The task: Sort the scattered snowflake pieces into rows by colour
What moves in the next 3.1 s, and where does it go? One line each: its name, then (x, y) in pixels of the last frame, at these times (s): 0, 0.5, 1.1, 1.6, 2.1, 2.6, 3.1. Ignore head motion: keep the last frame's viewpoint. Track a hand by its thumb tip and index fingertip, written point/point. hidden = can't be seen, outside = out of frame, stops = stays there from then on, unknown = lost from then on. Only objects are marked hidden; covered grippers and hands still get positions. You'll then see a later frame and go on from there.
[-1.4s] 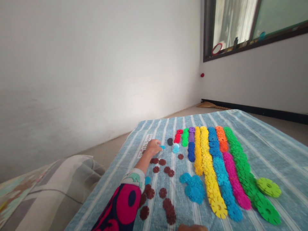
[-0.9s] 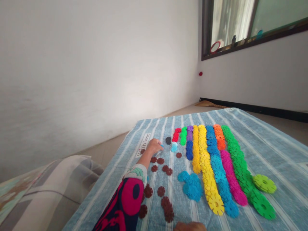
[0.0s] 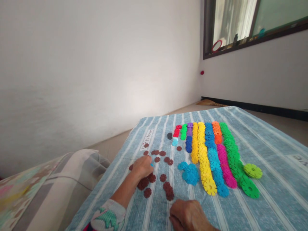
blue snowflake piece: (152, 164) (170, 163) (182, 167) hidden hidden hidden hidden
left hand: (149, 168)/(150, 167) (168, 167)/(170, 164) (184, 171)/(182, 171) (140, 172)/(142, 174) (129, 175)/(133, 177) (134, 180)/(133, 186) (135, 181)/(134, 186)
right hand: (175, 220)/(174, 220) (174, 220)/(174, 221) (174, 219)/(174, 220) (177, 220)/(177, 224) (179, 218)/(182, 225) (177, 214)/(180, 220) (175, 213)/(177, 216)

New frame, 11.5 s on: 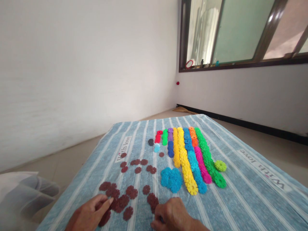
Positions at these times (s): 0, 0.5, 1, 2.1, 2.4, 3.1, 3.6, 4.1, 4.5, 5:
bunch of brown snowflake pieces: hidden hidden hidden (106, 228) (108, 227) (109, 229) outside (111, 213) (113, 216) (110, 217)
left hand: (113, 200)/(107, 211) (113, 199)/(106, 211) (116, 200)/(109, 208) outside outside outside outside (108, 222)/(113, 217) (111, 224)/(118, 217) (108, 223)/(112, 220)
right hand: (153, 227)/(157, 224) (153, 227)/(156, 223) (152, 226)/(157, 223) outside outside stops

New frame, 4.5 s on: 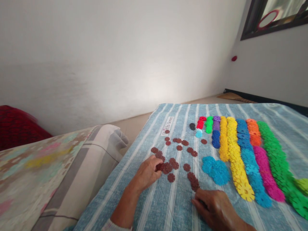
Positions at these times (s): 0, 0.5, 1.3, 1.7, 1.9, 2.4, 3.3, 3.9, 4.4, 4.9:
bunch of brown snowflake pieces: (159, 167) (157, 167) (163, 167) (168, 168) (168, 168) (161, 167) (165, 170) (171, 177) stops
left hand: (158, 172)/(162, 170) (156, 170)/(158, 170) (162, 170)/(165, 171) (167, 171)/(169, 172) (167, 171)/(168, 173) (160, 170)/(161, 172) (163, 174)/(165, 175) (170, 182)/(170, 184) (169, 181)/(170, 183) (168, 179)/(169, 181)
right hand: (195, 198)/(201, 209) (195, 199)/(200, 209) (195, 198)/(199, 208) (195, 199)/(199, 209) (195, 199)/(199, 208) (195, 198)/(199, 207) (194, 198)/(199, 207) (195, 198)/(198, 206) (194, 198)/(197, 204) (192, 198)/(195, 201)

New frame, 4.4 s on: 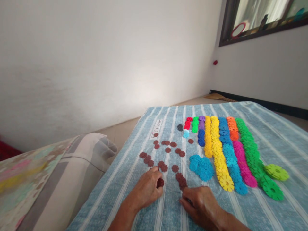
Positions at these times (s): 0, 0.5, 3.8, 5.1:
bunch of brown snowflake pieces: (160, 183) (159, 182) (188, 140) (183, 139)
left hand: (158, 187)/(159, 189) (158, 185)/(158, 187) (187, 143)/(187, 144) (175, 153)/(177, 150)
right hand: (183, 200)/(187, 206) (181, 201)/(185, 203) (176, 201)/(180, 197) (179, 201)/(182, 200)

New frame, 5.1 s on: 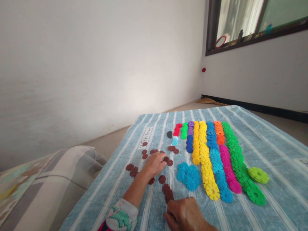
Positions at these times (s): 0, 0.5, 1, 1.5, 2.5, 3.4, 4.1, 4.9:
brown snowflake piece: (166, 159) (166, 161) (168, 150) hidden hidden hidden hidden hidden
brown snowflake piece: (170, 163) (170, 163) (170, 163) (170, 163) (169, 151) (171, 152) stops
left hand: (164, 163)/(167, 160) (165, 166)/(166, 161) (166, 154)/(168, 150) (165, 154)/(168, 150) (168, 152)/(169, 154) (172, 153)/(172, 146) (164, 163)/(165, 163) (163, 182)/(162, 182)
right hand: (167, 218)/(171, 217) (166, 220)/(171, 218) (166, 221)/(171, 216) (165, 219)/(170, 217) (167, 218)/(172, 218) (167, 218)/(171, 218) (168, 217)/(172, 218) (173, 222)/(180, 228)

